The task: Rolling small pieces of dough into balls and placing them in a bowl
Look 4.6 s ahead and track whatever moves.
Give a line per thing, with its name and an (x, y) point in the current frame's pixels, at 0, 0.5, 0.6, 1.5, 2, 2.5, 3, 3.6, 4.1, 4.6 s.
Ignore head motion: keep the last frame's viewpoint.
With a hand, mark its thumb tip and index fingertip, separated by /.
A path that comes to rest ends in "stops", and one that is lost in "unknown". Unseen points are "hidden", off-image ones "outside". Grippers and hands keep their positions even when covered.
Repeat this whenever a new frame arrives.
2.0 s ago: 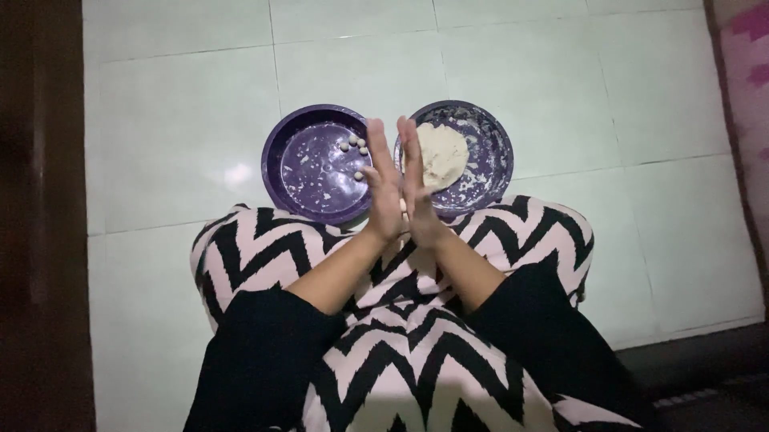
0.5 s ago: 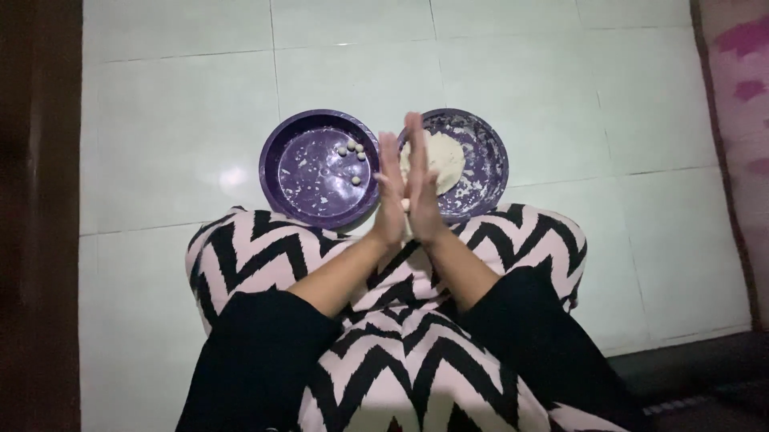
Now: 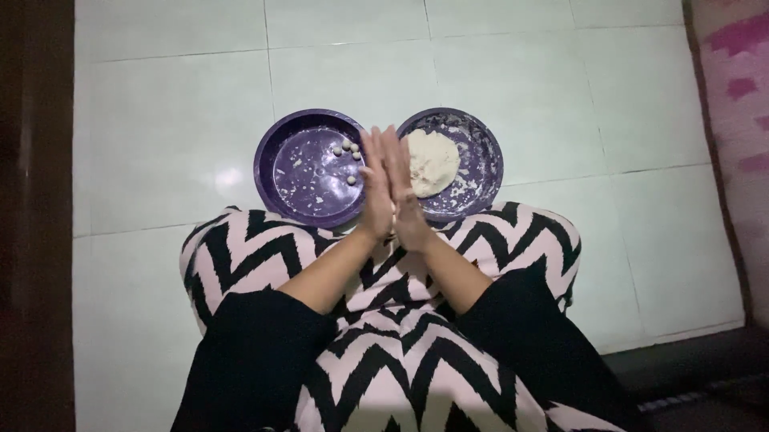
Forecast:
small white dough ball: (394, 211) (394, 203) (406, 202) (405, 199) hidden hidden hidden (358, 187) stops
left hand: (362, 174)/(368, 136) (357, 180)/(373, 129) (374, 189)/(380, 138) (392, 176)/(392, 134) (351, 146)/(354, 119) (372, 158)/(364, 152) (357, 159)/(337, 156) (403, 172)/(404, 170) (404, 175)/(403, 176) (405, 172)/(405, 168)
right hand: (410, 185)/(389, 129) (414, 175)/(397, 129) (430, 158)/(413, 119) (420, 182)/(393, 131) (418, 179)/(384, 128) (365, 175)/(361, 150) (361, 171)/(368, 154) (421, 167)/(421, 171) (414, 181)/(417, 174) (415, 172)/(416, 165)

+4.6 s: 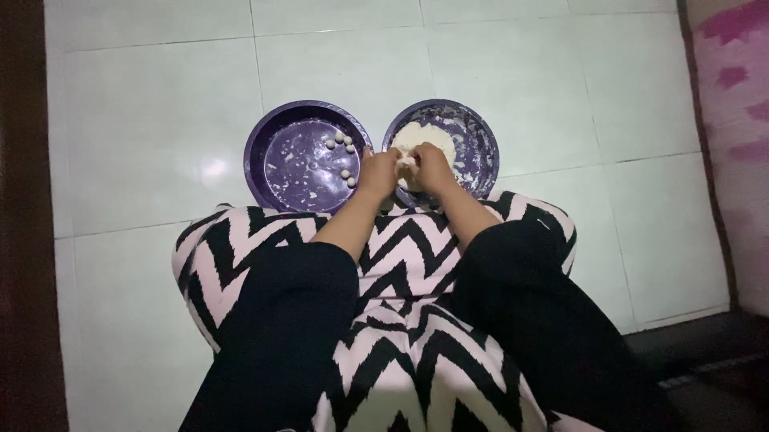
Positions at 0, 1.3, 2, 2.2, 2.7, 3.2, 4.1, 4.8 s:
small white dough ball: (406, 161) (414, 155) (415, 156) (412, 156) (422, 156) (397, 156) hidden hidden
left hand: (400, 165)/(400, 161) (407, 149)/(407, 150) (414, 153)/(410, 147) (415, 158)/(411, 152) (404, 166)/(403, 161) (395, 119)/(409, 116) (406, 156)/(402, 117) (390, 162)/(387, 122)
right hand: (409, 165)/(411, 157) (414, 160)/(416, 150) (411, 160)/(415, 152) (410, 162)/(416, 156) (420, 158)/(427, 155) (408, 157)/(402, 153) (431, 136)/(420, 93) (448, 141)/(432, 81)

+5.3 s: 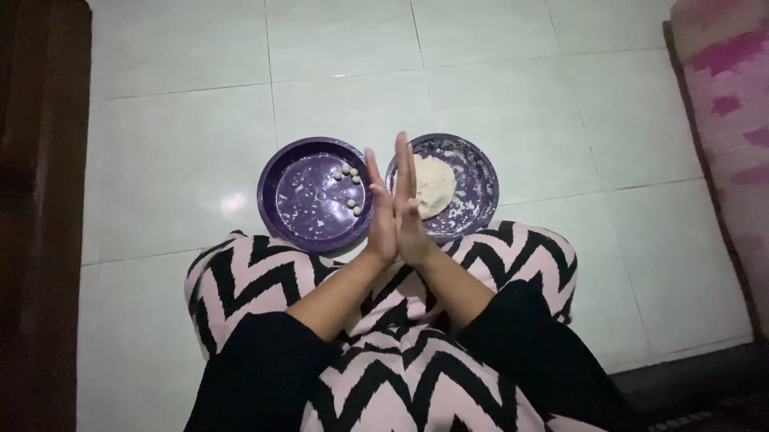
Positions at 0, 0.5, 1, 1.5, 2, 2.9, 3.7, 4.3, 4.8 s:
left hand: (379, 194)/(379, 158) (364, 184)/(366, 145) (364, 185)/(370, 139) (387, 186)/(386, 149) (405, 190)/(398, 157) (360, 193)/(372, 139) (365, 194)/(374, 142) (370, 204)/(378, 148) (422, 194)/(393, 152)
right hand: (422, 194)/(407, 137) (413, 192)/(403, 150) (420, 184)/(410, 139) (431, 176)/(419, 123) (445, 179)/(425, 121) (436, 191)/(424, 140) (451, 178)/(433, 118) (434, 187)/(414, 138) (447, 184)/(422, 125)

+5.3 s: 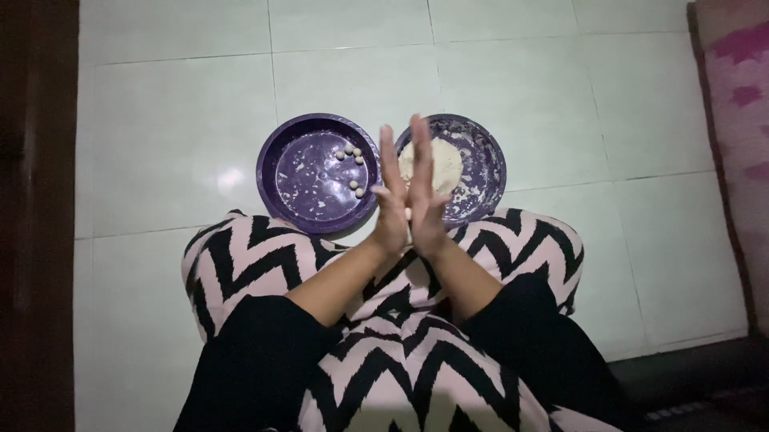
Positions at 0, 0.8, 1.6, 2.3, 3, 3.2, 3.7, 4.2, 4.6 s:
small white dough ball: (407, 214) (406, 213) (404, 213) (411, 208) (406, 213) (394, 218) (392, 216) (404, 209) (398, 209)
right hand: (444, 174)/(438, 106) (444, 196)/(422, 120) (430, 198)/(421, 121) (454, 170)/(420, 114) (446, 182)/(420, 116) (427, 202)/(403, 130) (408, 200)/(389, 141) (429, 166)/(412, 116) (419, 173)/(406, 134)

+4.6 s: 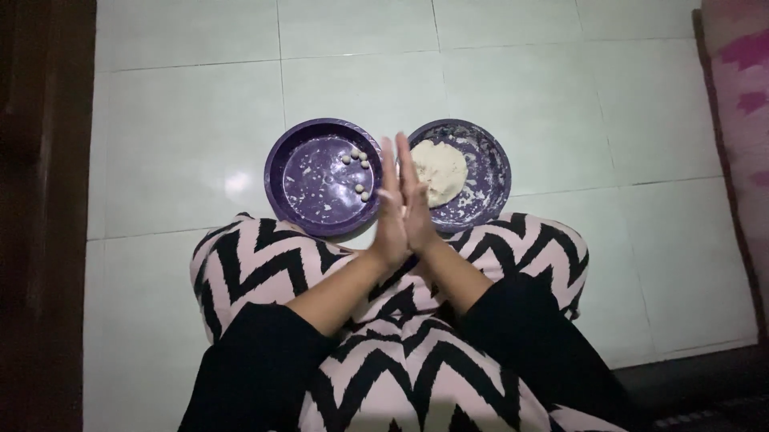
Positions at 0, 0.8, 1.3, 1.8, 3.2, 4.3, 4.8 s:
small white dough ball: (404, 211) hidden hidden (350, 196) stops
left hand: (373, 186)/(378, 140) (348, 160)/(361, 149) (344, 167)/(330, 169) (410, 178)/(405, 179) (395, 167)/(399, 165) (374, 164)/(376, 134) (359, 178)/(375, 139)
right hand: (425, 175)/(412, 137) (386, 184)/(380, 162) (360, 182)/(360, 164) (421, 182)/(420, 182) (400, 174)/(406, 161) (394, 173)/(401, 132) (395, 186)/(400, 145)

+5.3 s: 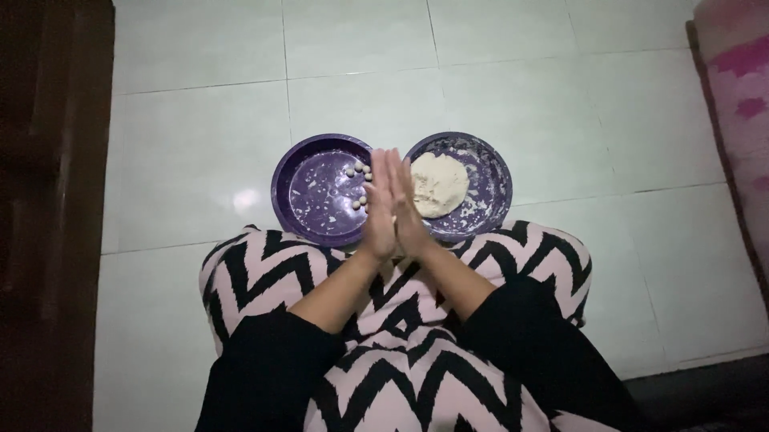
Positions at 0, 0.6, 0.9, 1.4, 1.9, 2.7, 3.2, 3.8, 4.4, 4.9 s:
small white dough ball: (394, 218) (407, 222) (406, 224) (412, 221) (405, 224) (408, 223) (398, 225) (404, 218) (405, 221) (397, 226)
left hand: (366, 183)/(378, 149) (381, 201)/(392, 161) (372, 199)/(387, 160) (383, 198)/(406, 163) (390, 189)/(399, 153) (378, 195)/(390, 152) (362, 190)/(378, 148) (363, 199)/(378, 147) (367, 197)/(379, 153) (397, 183)/(390, 149)
right hand: (405, 185)/(406, 148) (420, 174)/(416, 139) (425, 186)/(415, 146) (437, 182)/(428, 133) (437, 194)/(419, 132) (449, 179)/(429, 126) (427, 203)/(405, 146) unknown

